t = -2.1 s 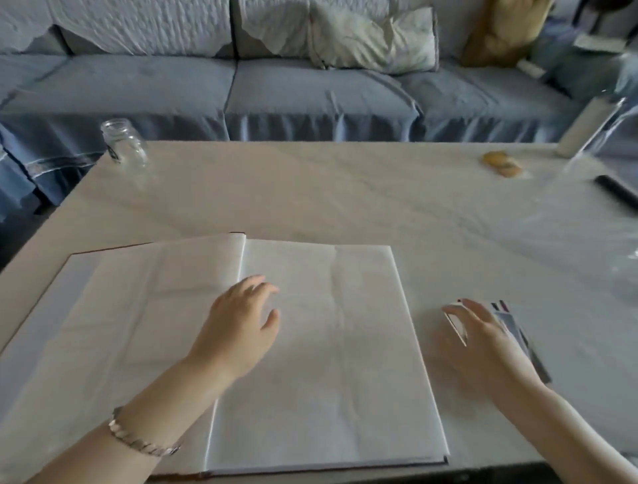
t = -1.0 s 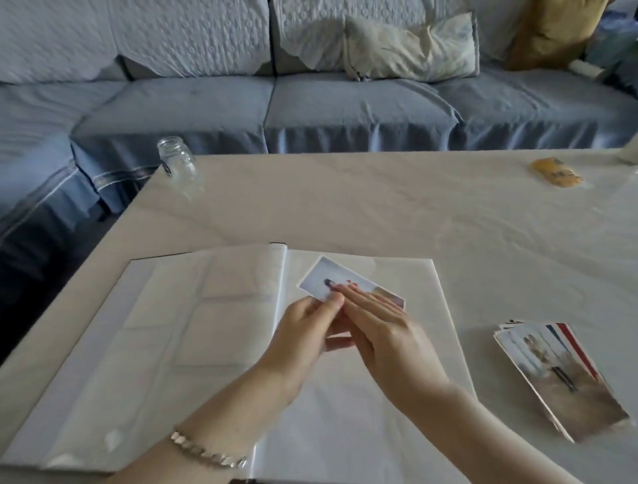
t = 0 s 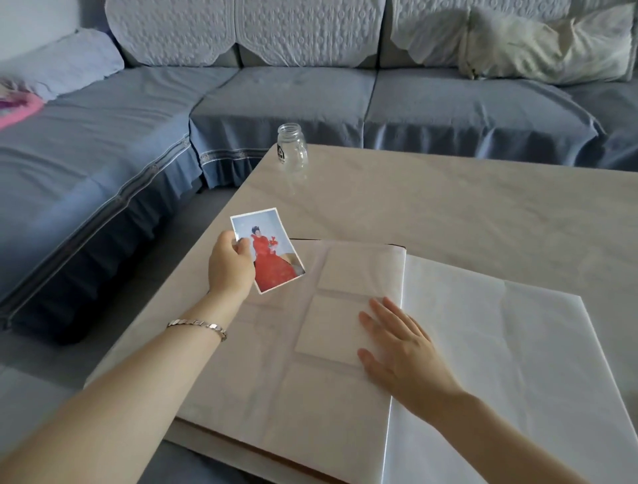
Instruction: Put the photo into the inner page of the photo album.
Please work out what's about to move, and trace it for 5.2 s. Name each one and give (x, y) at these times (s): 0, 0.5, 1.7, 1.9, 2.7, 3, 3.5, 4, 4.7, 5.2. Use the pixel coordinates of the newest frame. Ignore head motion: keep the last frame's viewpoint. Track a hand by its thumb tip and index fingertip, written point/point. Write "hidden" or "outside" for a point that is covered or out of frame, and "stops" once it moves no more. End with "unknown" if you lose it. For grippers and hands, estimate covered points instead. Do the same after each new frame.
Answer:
photo of woman in red dress: (267, 250) (319, 275) (315, 271) (300, 275) (295, 272) (288, 268) (275, 267) (275, 274) stops
left hand: (240, 236)/(243, 243) (293, 248)/(285, 273) (266, 278)/(267, 265) (262, 279)/(264, 267) (310, 284)/(284, 254) (303, 282)/(293, 258) (293, 281)/(299, 251) (285, 298)/(288, 262) (424, 298)/(425, 279) (558, 381)/(564, 378)
right hand: (358, 337)/(361, 324) (341, 275)/(338, 287) (334, 255)/(334, 268) (323, 262)/(318, 273) (369, 293)/(374, 275) (371, 303)/(374, 266) (372, 303)/(374, 265) (377, 303)/(374, 266) (611, 400)/(589, 375) outside

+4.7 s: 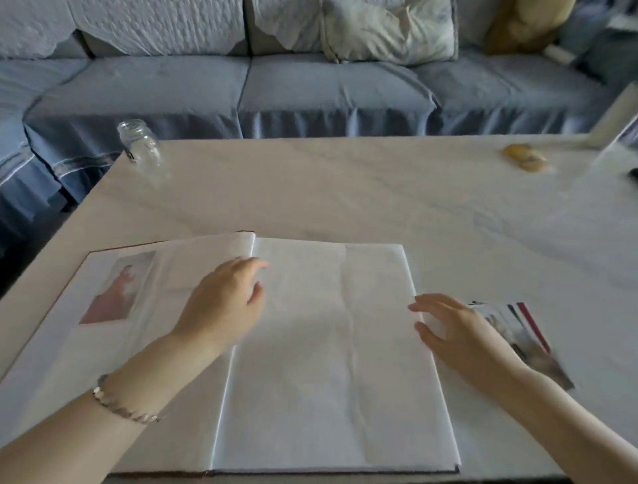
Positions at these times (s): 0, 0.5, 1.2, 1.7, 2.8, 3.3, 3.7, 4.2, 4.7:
photo of couple on brown floor: (518, 344) (513, 346) (398, 298) (222, 356) (110, 400) (91, 408) (79, 401) (72, 406) (80, 406)
left hand: (256, 278)/(262, 260) (364, 323)/(374, 319) (381, 304)/(394, 315) (225, 316)/(213, 319) (95, 370)/(99, 364) (101, 375)/(104, 367) (121, 392)/(101, 349) (95, 417)/(100, 373) (73, 361)/(109, 340)
right hand: (414, 326)/(403, 311) (481, 343)/(480, 336) (391, 324)/(383, 312) (262, 322)/(267, 300) (154, 369)/(148, 384) (110, 384)/(118, 386) (180, 327)/(170, 327) (204, 328)/(212, 314) (205, 327)/(213, 314)

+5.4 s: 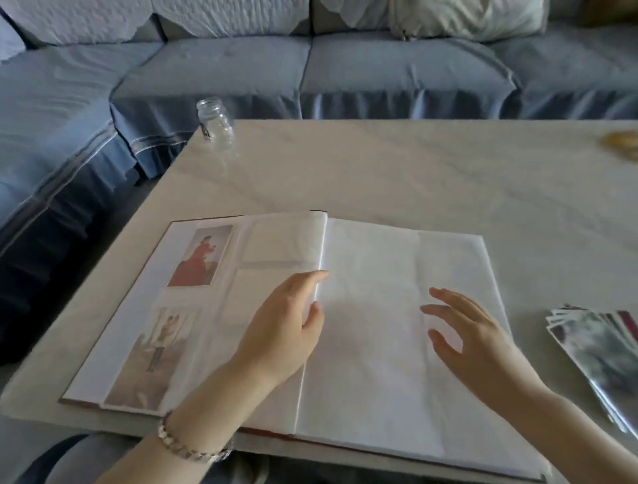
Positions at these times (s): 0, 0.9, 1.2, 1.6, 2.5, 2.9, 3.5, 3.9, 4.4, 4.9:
photo of figure on garden path: (603, 364) outside (566, 303) (428, 278) (457, 274) (472, 272) (479, 274) (476, 276) stops
photo of woman on bench: hidden hidden outside outside outside outside outside outside outside (631, 359)
left hand: (320, 299)/(334, 270) (465, 323)/(481, 319) (510, 309)/(520, 319) (377, 260)/(377, 275) (426, 255)/(420, 265) (442, 260)/(445, 258) (446, 287)/(445, 281) (443, 284)/(444, 274) (435, 276)/(443, 273) (440, 272)/(438, 261)
right hand: (437, 341)/(425, 315) (617, 361)/(616, 381) (521, 315)/(505, 306) (479, 320)/(478, 303) (483, 337)/(490, 303) (488, 339)/(489, 318) (488, 336)/(503, 302) (488, 335)/(513, 297) (489, 337)/(504, 301) (591, 370)/(599, 351)

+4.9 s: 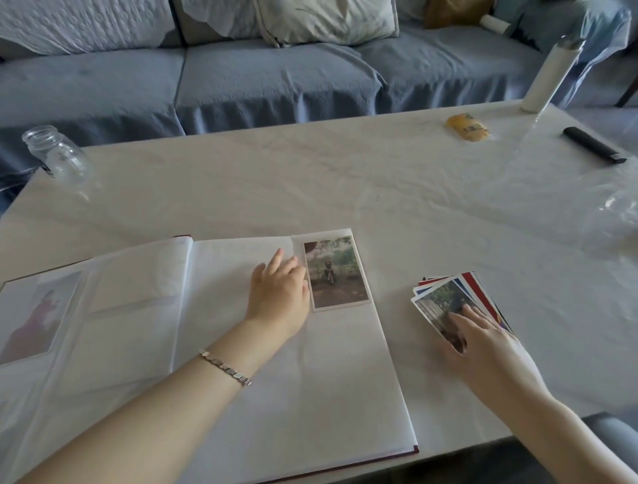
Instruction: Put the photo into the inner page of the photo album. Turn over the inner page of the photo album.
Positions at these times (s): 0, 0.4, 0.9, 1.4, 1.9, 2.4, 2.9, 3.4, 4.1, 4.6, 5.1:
photo of woman on bench: (454, 314) (441, 326) (276, 325) (252, 344) (281, 383) (304, 406) (342, 393) (349, 393) (362, 389) (362, 389) hidden
narrow inner album page: (344, 334) (344, 334) (344, 334) (344, 334) (344, 334) (344, 334) (344, 334) (344, 334) (345, 326) (350, 322) (295, 329)
left hand: (304, 274)/(306, 262) (317, 298)/(329, 303) (269, 307)/(271, 315) (235, 323)/(220, 345) (266, 351)/(249, 371) (289, 386)/(289, 384) (327, 368)/(322, 378) (312, 373)/(314, 384) (324, 376)/(318, 365) (317, 371)/(312, 345) (293, 309)/(301, 263)
right hand: (434, 332)/(442, 311) (451, 300)/(447, 321) (326, 344)/(329, 316) (364, 359)/(376, 315) (365, 360)/(377, 317) (365, 361)/(376, 318) (366, 360)/(376, 319) (382, 356)/(374, 323) (380, 351)/(374, 318) (382, 339)/(372, 324) (385, 318)/(386, 295)

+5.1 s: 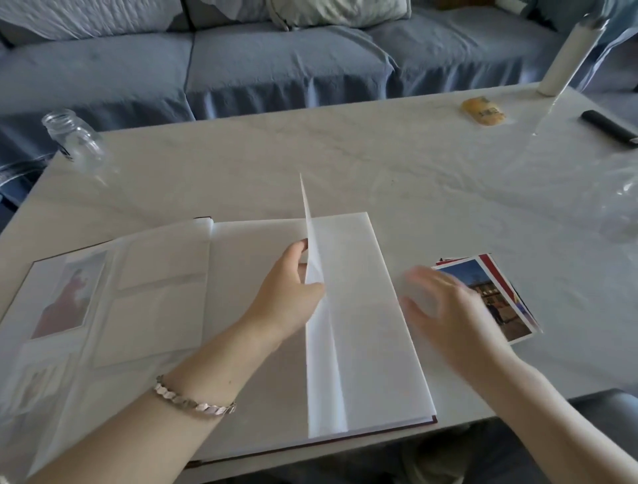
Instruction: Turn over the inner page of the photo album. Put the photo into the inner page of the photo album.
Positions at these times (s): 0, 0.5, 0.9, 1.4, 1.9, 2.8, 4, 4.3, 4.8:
photo of building under blue sky: (485, 297) (468, 288) (462, 288) (332, 300) (364, 240) (344, 227) (284, 252) (279, 254) (276, 252)
narrow inner album page: (317, 304) (287, 322) (287, 322) (287, 322) (287, 322) (287, 322) (290, 315) stops
left hand: (316, 284)/(324, 241) (269, 311)/(245, 253) (336, 277)/(334, 258) (319, 278)/(312, 275) (303, 260)/(274, 228) (286, 269)/(273, 229) (262, 266)/(233, 240) (263, 295)/(253, 256) (267, 307)/(255, 254)
right hand: (405, 293)/(406, 273) (474, 299)/(467, 305) (439, 291)/(428, 285) (355, 286)/(353, 262) (385, 246)/(384, 249) (364, 236)/(359, 239) (311, 251)/(304, 255) (309, 255)/(302, 263) (295, 254)/(304, 255)

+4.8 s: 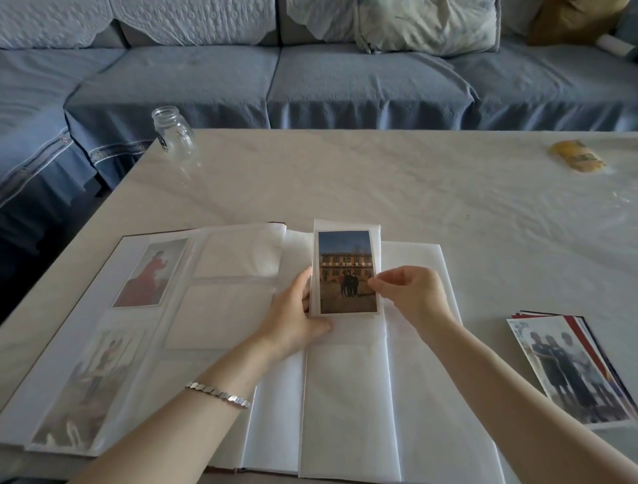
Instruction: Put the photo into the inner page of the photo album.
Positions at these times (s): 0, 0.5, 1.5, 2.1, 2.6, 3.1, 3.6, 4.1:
photo of three standing people: (570, 369) (570, 369) (550, 342) (434, 356) (440, 355) (450, 360) (427, 378) (412, 399)
left hand: (327, 326)/(322, 269) (324, 327)/(332, 275) (402, 327)/(417, 322) (383, 311)/(396, 329) (404, 376)/(356, 301) (372, 381)/(358, 330) (366, 371)/(360, 389) (365, 374)/(360, 369)
right hand: (366, 277)/(374, 280) (369, 282)/(370, 295) (553, 343)/(547, 359) (439, 340)/(444, 291) (464, 340)/(463, 343) (474, 357)/(471, 355) (448, 367)/(446, 374) (428, 392)/(428, 409)

